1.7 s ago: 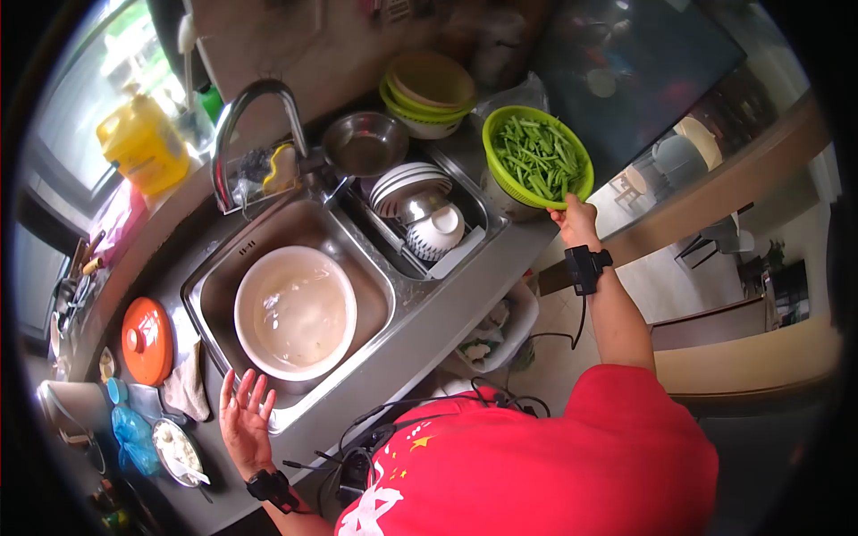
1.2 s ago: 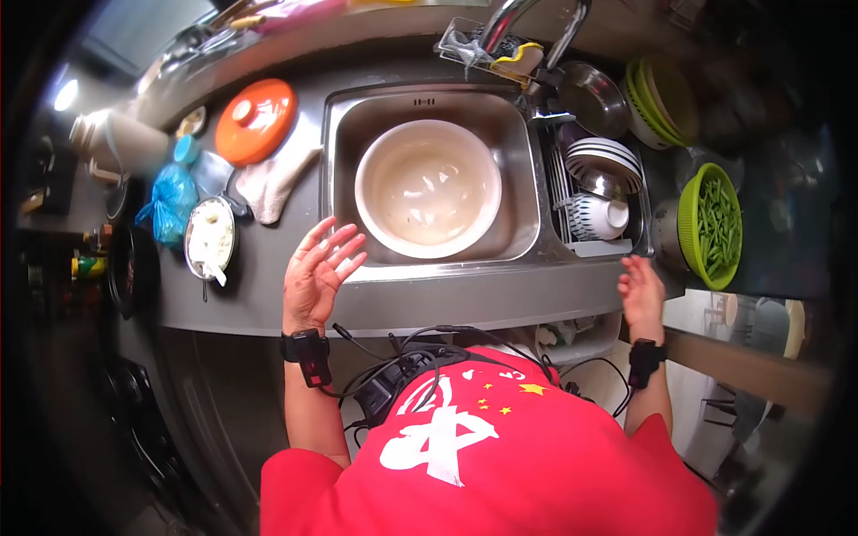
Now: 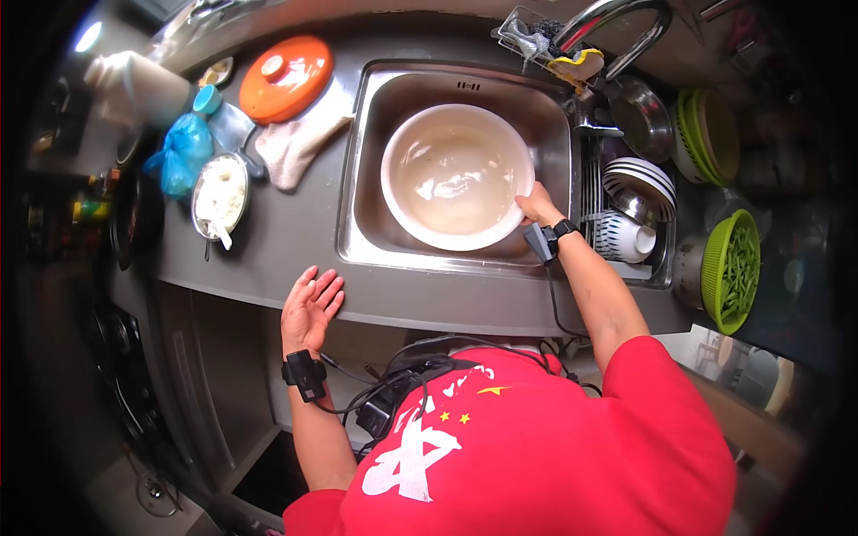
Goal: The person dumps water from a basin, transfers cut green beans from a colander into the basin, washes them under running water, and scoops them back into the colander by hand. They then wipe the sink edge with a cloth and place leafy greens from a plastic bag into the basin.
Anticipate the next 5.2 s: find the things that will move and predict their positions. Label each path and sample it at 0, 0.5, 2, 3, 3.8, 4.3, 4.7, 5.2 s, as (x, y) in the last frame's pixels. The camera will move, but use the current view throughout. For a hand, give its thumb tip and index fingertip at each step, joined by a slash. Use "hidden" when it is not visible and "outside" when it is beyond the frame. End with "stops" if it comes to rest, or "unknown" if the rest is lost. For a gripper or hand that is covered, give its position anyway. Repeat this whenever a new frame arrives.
white plastic basin: (457, 177) (459, 179) (472, 174) (490, 157) (467, 159) (447, 170) (482, 153) (460, 157)
right hand: (516, 197)/(518, 191) (518, 202)/(513, 197) (525, 186)/(523, 189) (544, 170)/(554, 142) (517, 152)/(517, 121) (506, 166)/(479, 136) (536, 144)/(516, 110) (539, 143)/(537, 112)

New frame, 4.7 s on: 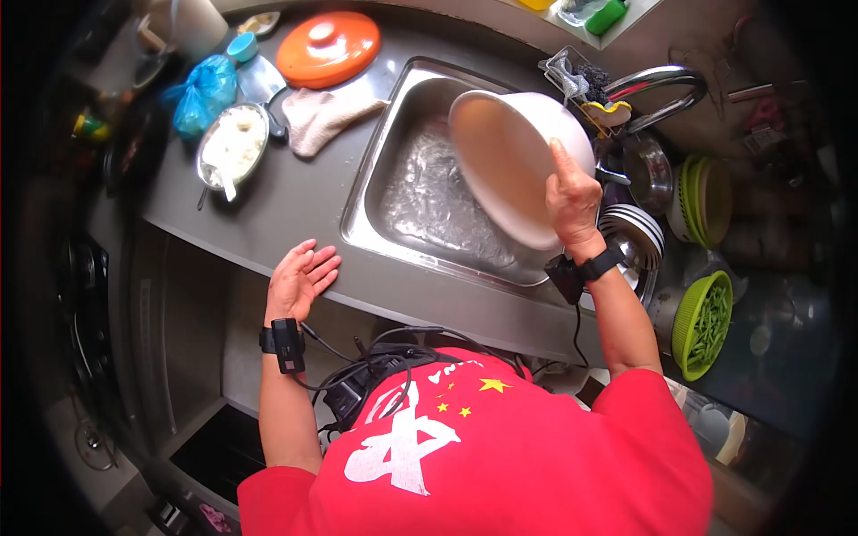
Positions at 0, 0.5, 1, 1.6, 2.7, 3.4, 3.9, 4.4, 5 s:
lime green plastic colander: (702, 324) (702, 324) (702, 324) (702, 324) (715, 318) (508, 220) (432, 201) (437, 199) (456, 198)
white plastic basin: (520, 169) (490, 167) (484, 182) (507, 183) stops
cut green beans: (709, 327) (709, 327) (709, 327) (709, 327) (716, 319) (526, 223) (455, 201) (474, 190) (521, 188)
left hand: (309, 250)/(314, 242) (309, 251)/(314, 243) (311, 251)/(315, 242) (332, 212)/(336, 198) (372, 196)/(380, 187) (414, 199)/(421, 194) (388, 200)/(381, 176) (418, 194)/(385, 164) (456, 185)/(410, 165)
right hand: (561, 174)/(553, 139) (558, 174)/(563, 146) (535, 202)/(543, 192) (616, 215)/(624, 202) (692, 357)/(691, 351) (537, 269)/(532, 258) (465, 244)/(452, 238) (468, 256)/(470, 252) (468, 243)/(471, 244)

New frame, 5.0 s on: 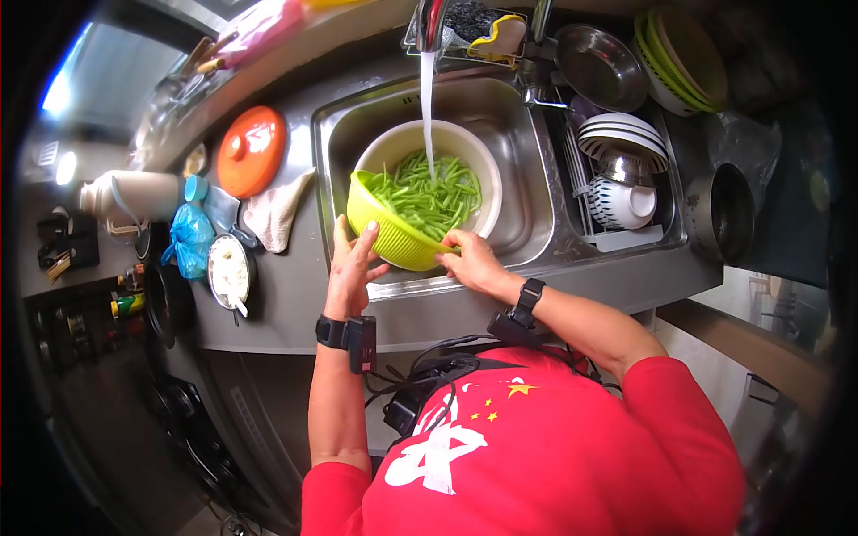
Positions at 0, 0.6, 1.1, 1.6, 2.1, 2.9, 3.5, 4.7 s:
lime green plastic colander: (394, 228) (384, 230) (372, 233) (364, 243) (347, 253) (333, 261) (359, 273) (382, 276)
left hand: (374, 226)/(346, 220) (346, 249)/(331, 232) (333, 269)/(320, 248) (301, 284)/(311, 264) (327, 301)/(304, 269) (323, 311)/(292, 277) (333, 336)/(317, 288) (350, 334)/(334, 281)
right hand: (435, 258)/(442, 254) (432, 252)/(440, 250) (438, 267)/(439, 258) (435, 283)/(430, 274) (424, 253)/(412, 239) (424, 197)/(428, 197) (394, 256)/(375, 251) (411, 245)/(385, 236)

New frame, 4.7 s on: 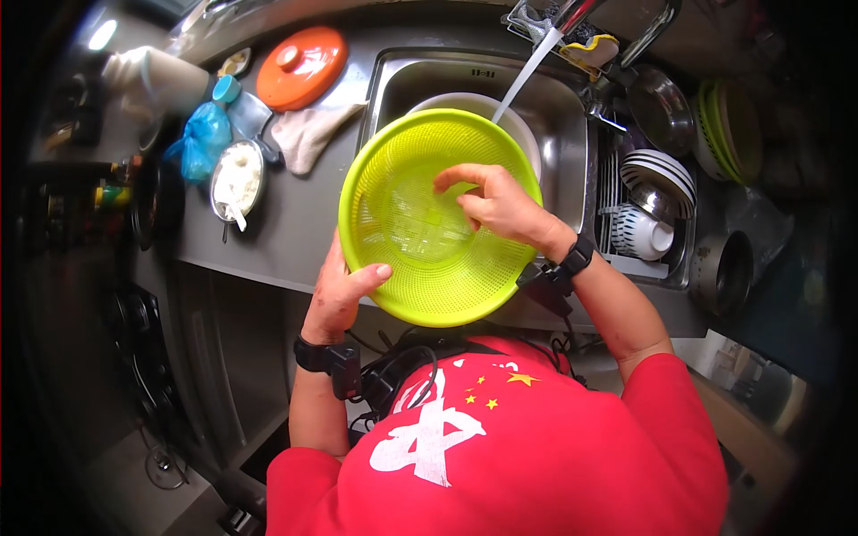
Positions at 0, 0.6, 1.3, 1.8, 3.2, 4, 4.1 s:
lime green plastic colander: (438, 217) (427, 211) (400, 200) (399, 205) (582, 181) (584, 193) (572, 180)
left hand: (386, 268)/(373, 211) (371, 261)/(364, 213) (334, 246)/(347, 221) (345, 256)/(346, 217) (410, 210)/(408, 198) (383, 208)/(384, 194) (378, 207)/(384, 193)
right hand: (466, 199)/(442, 183) (499, 177)/(479, 165) (546, 232)/(538, 208) (542, 209)/(538, 202) (643, 238)/(617, 233) (641, 236)/(622, 234) (633, 245)/(612, 240)

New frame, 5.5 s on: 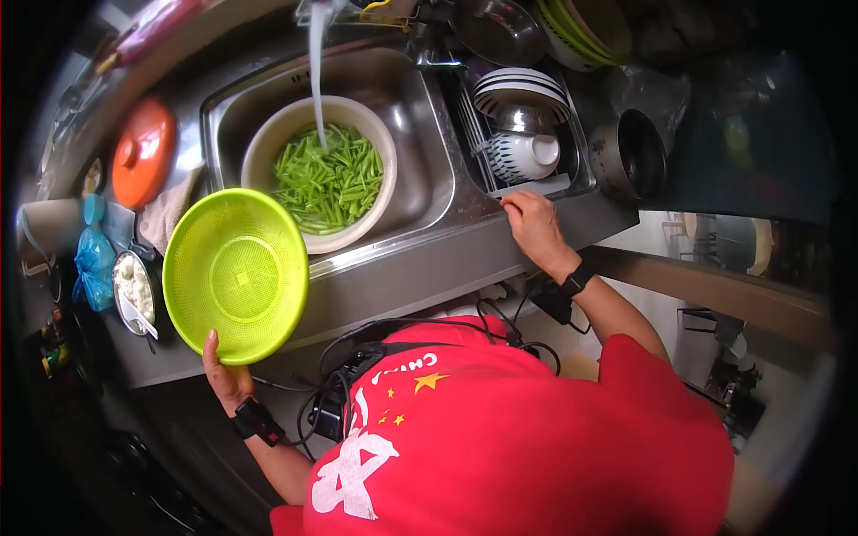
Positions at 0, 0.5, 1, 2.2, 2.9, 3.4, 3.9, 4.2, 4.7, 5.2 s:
lime green plastic colander: (235, 276) (236, 279) (219, 281) hidden (222, 279) (221, 279) (221, 280) stops
right hand: (507, 207)/(505, 205) (414, 227)/(409, 217) (389, 207)/(387, 205) (392, 150)/(396, 146) (404, 193)/(405, 188) (410, 224)/(417, 223) (415, 211)/(401, 205) (409, 213)/(396, 203) (397, 219)/(406, 214) (398, 217)/(408, 217)

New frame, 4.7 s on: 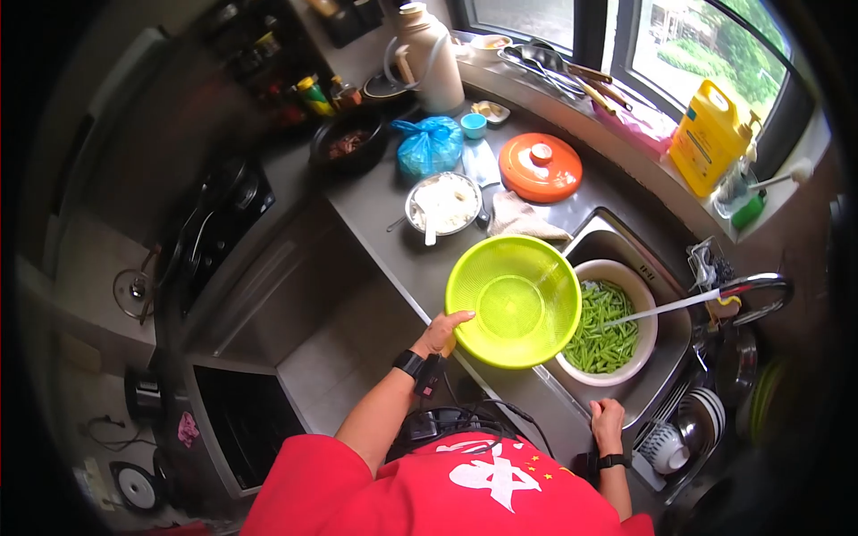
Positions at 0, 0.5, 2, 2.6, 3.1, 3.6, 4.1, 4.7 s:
right hand: (595, 404)/(599, 407) (595, 403)/(596, 409) (580, 334)/(607, 301) (600, 344)/(601, 321) (584, 365)/(602, 327) (603, 335)/(622, 305) (608, 353)/(600, 332) (597, 345)/(609, 320)

